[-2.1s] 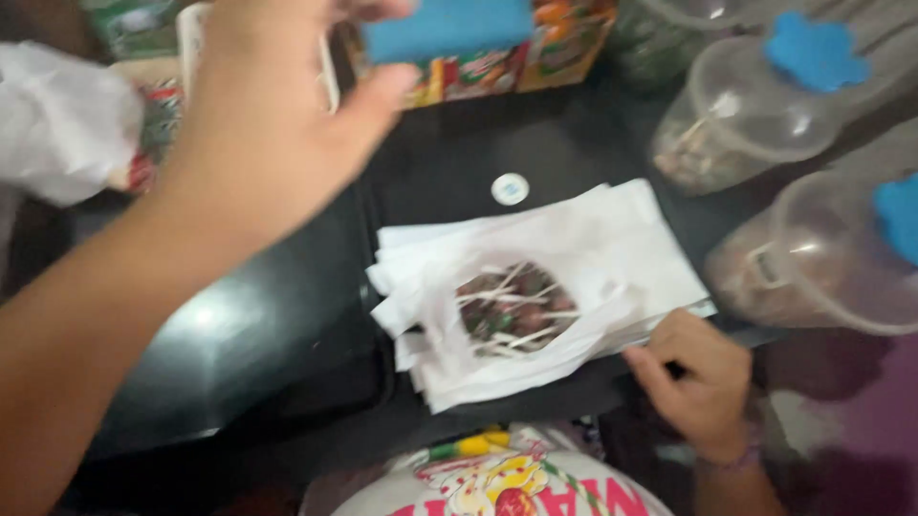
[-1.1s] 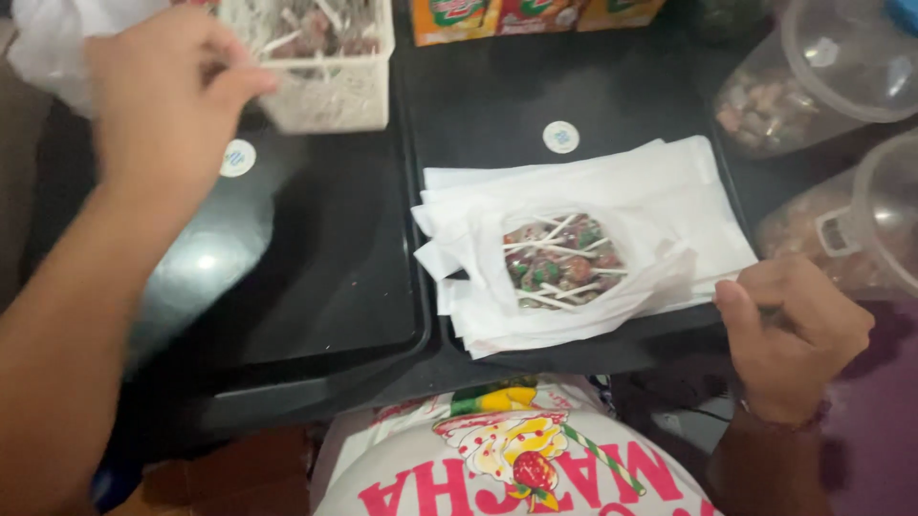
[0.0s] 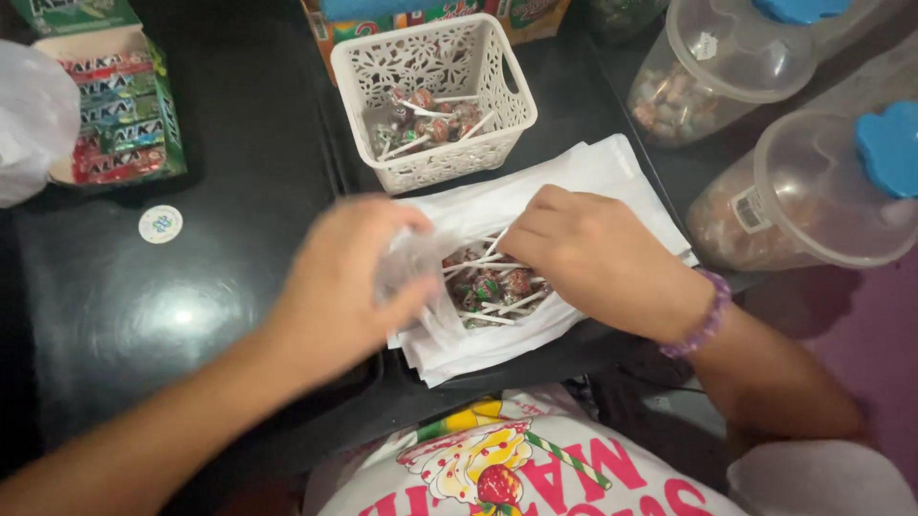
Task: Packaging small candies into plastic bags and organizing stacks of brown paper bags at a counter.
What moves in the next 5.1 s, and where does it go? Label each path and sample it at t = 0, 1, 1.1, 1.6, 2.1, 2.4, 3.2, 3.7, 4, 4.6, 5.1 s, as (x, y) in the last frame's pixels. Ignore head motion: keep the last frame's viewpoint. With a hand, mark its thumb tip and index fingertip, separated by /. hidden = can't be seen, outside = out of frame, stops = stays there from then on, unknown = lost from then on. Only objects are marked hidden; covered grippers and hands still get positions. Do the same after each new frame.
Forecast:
white plastic lollipop bag: (480, 280) (482, 291) (481, 292) (497, 280) (474, 304) (497, 280) (500, 282) (488, 291) stops
left hand: (431, 282)/(426, 231) (440, 339)/(430, 242) stops
right hand: (522, 258)/(525, 263) (492, 294)/(484, 259) (520, 308)/(483, 260) (473, 152)/(457, 86) (459, 288)/(461, 274) (456, 136)/(451, 139) (474, 130)/(478, 143) (493, 254)/(484, 247) (511, 247)/(507, 236) (488, 251)/(481, 242) (474, 201)/(463, 190)

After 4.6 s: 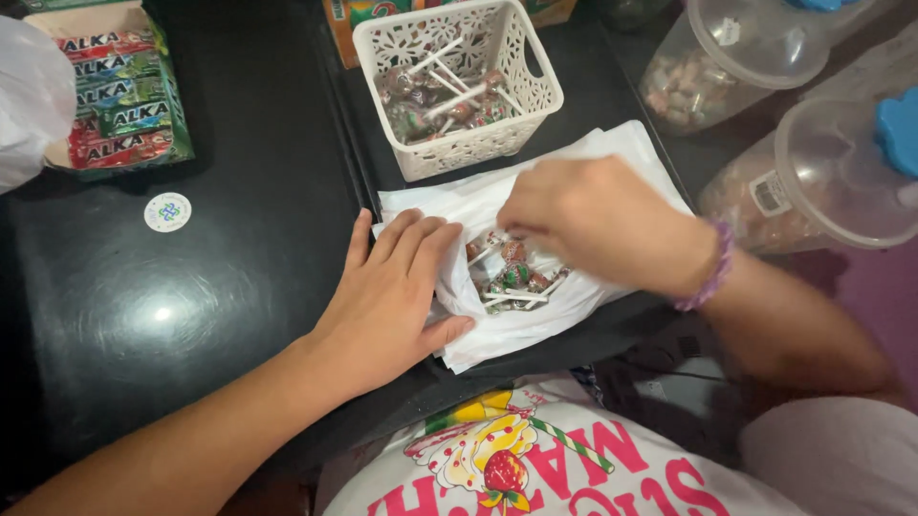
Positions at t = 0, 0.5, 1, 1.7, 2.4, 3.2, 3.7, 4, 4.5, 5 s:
white plastic lollipop bag: (511, 280) (517, 277) (508, 280) (519, 270) (518, 268) (518, 272) (493, 293) (506, 280) (493, 293) (517, 270)
wrapped lollipop: hidden hidden hidden hidden (529, 247) (496, 118) hidden hidden hidden hidden
right hand: (516, 237)/(510, 228) (513, 185)/(502, 173) (527, 234)/(517, 232) (511, 92)/(488, 37) (514, 94)/(508, 101) (486, 145)/(488, 120) (490, 250)/(486, 240) (530, 229)/(512, 220) (494, 275)/(491, 261) (546, 186)/(552, 187)

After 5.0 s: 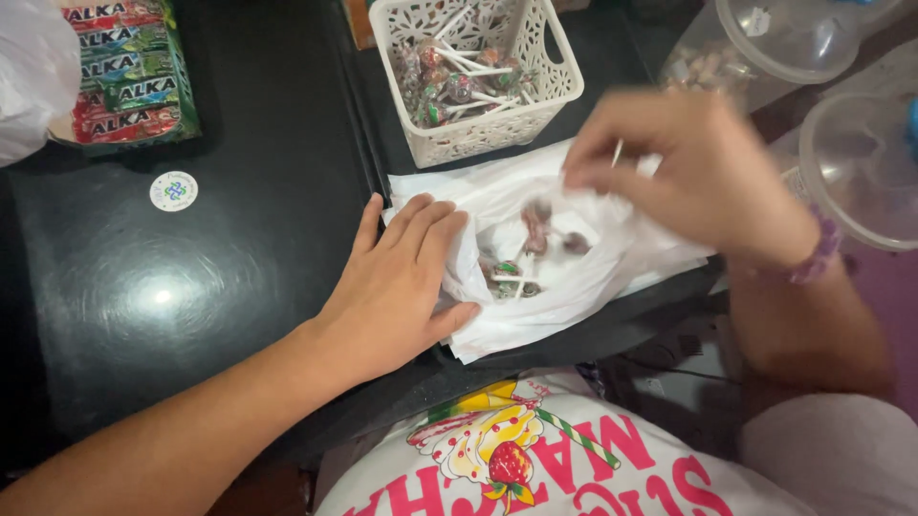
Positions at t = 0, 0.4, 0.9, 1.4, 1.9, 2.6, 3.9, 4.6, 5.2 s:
white plastic lollipop bag: (528, 261) (528, 263) (516, 274) (531, 258) (514, 276) (510, 271) (530, 261) (514, 261) (539, 260)
wrapped lollipop: hidden (535, 245) (533, 257) (518, 29) hidden hidden hidden hidden hidden
right hand: (564, 176)/(570, 176) (573, 105)/(567, 100) (549, 249)/(537, 243) (517, 55)/(513, 1) (543, 243)/(535, 242) (511, 299)/(505, 287) (545, 100)/(547, 75) (546, 321)/(522, 304) (563, 45)/(545, 42)

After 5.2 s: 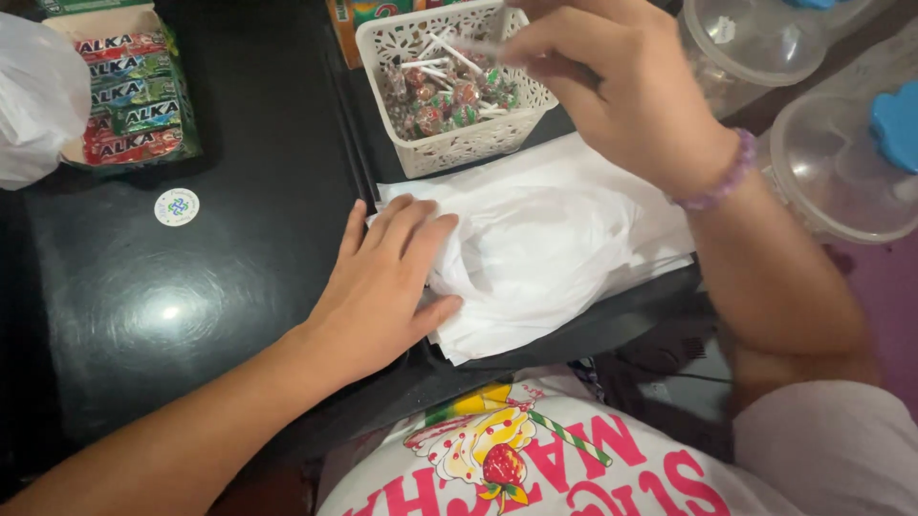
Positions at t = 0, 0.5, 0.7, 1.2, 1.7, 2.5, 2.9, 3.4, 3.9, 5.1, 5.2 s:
white plastic lollipop bag: (524, 261) (548, 175) (601, 192) (595, 263) (590, 237) (593, 267) (596, 286) (564, 264) (573, 242) (565, 269) (574, 255)
left hand: (450, 306)/(453, 224) (423, 218)/(422, 220) (473, 265)/(469, 254) (522, 197)/(593, 145) (414, 169)/(449, 191) (384, 170)/(389, 180) (395, 236)/(389, 235) (337, 175)/(343, 201) (537, 278)/(537, 284) (307, 131)/(326, 113) (330, 176)/(365, 129)
right hand: (528, 56)/(510, 55) (689, 210)/(693, 186) (630, 252)/(694, 142) (638, 208)/(614, 212) (672, 278)/(674, 258) (695, 222)/(724, 227) (815, 172)/(749, 211) (704, 181)/(698, 165) (657, 202)/(655, 185) (694, 174)/(736, 122) (686, 159)/(726, 83)

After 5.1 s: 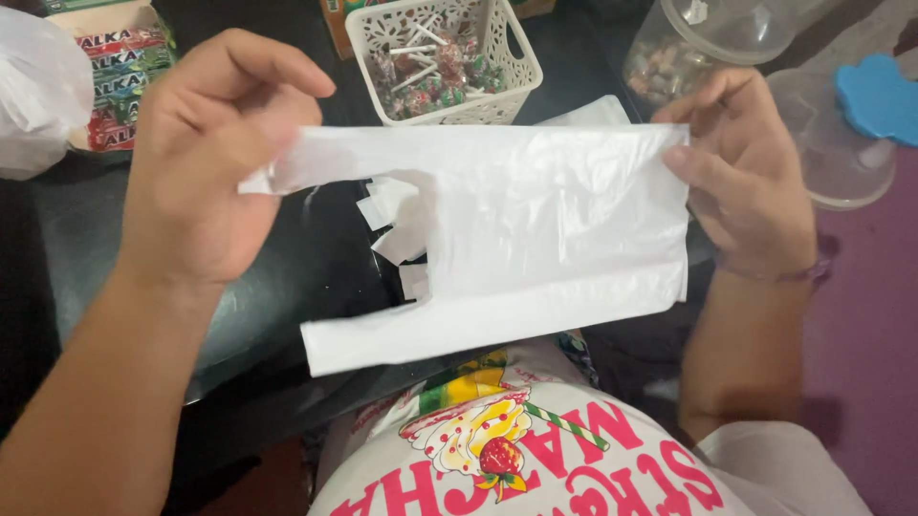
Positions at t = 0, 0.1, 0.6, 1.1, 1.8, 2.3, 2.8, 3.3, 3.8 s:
white perforated plastic basket: (443, 63) (443, 63) (443, 63) (443, 63) (443, 63) (443, 63) (443, 63) (465, 67) (307, 99)
white plastic lollipop bag: (531, 229) (538, 218) (538, 215) (535, 183) (530, 213) (531, 222) stops
left hand: (298, 112)/(316, 96) (321, 155)/(353, 112) (390, 212)/(421, 185) (598, 236)/(583, 182) (427, 222)/(443, 178) (440, 242)/(436, 166) (501, 273)/(495, 209) (388, 178)/(326, 32) (349, 175)/(339, 198)
right hand: (667, 155)/(704, 105) (659, 142)/(695, 68) (658, 124)/(664, 69) (596, 227)/(560, 161) (568, 193)/(580, 130) (566, 176)/(567, 113) (522, 143)/(512, 90) (544, 89)/(564, 93) (538, 148)/(529, 62)

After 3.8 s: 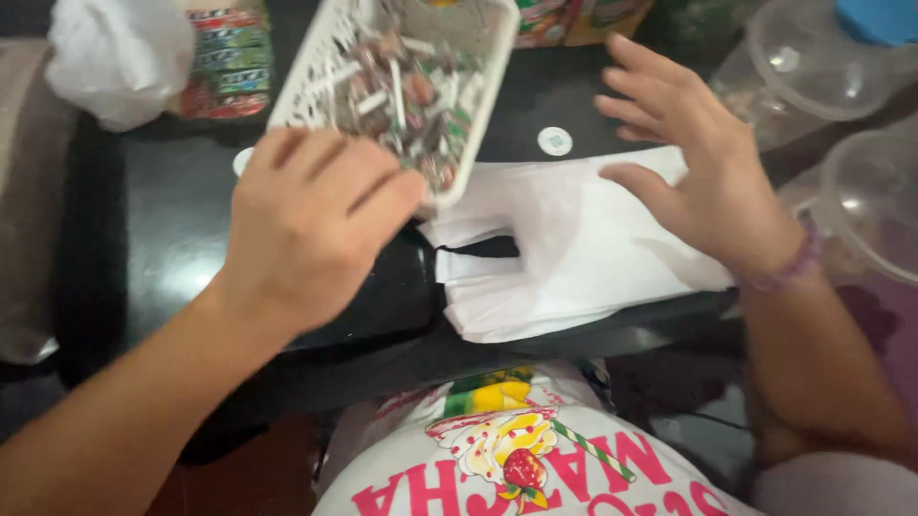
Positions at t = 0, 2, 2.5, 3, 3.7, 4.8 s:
white perforated plastic basket: (394, 89) (345, 43) stops
white plastic bag of orange candies: (122, 57) (285, 103) (608, 196) (563, 255) (615, 259) (544, 284)
left hand: (419, 166)/(406, 186) (316, 102)/(337, 95) (623, 151)/(588, 154) (583, 208)/(567, 198) (596, 219)/(620, 233) (488, 300)/(475, 298)
right hand: (602, 168)/(610, 82) (596, 195)/(598, 195) (675, 167)/(702, 172) (602, 231)/(622, 210) (735, 236)/(710, 226) (589, 382)/(629, 352)

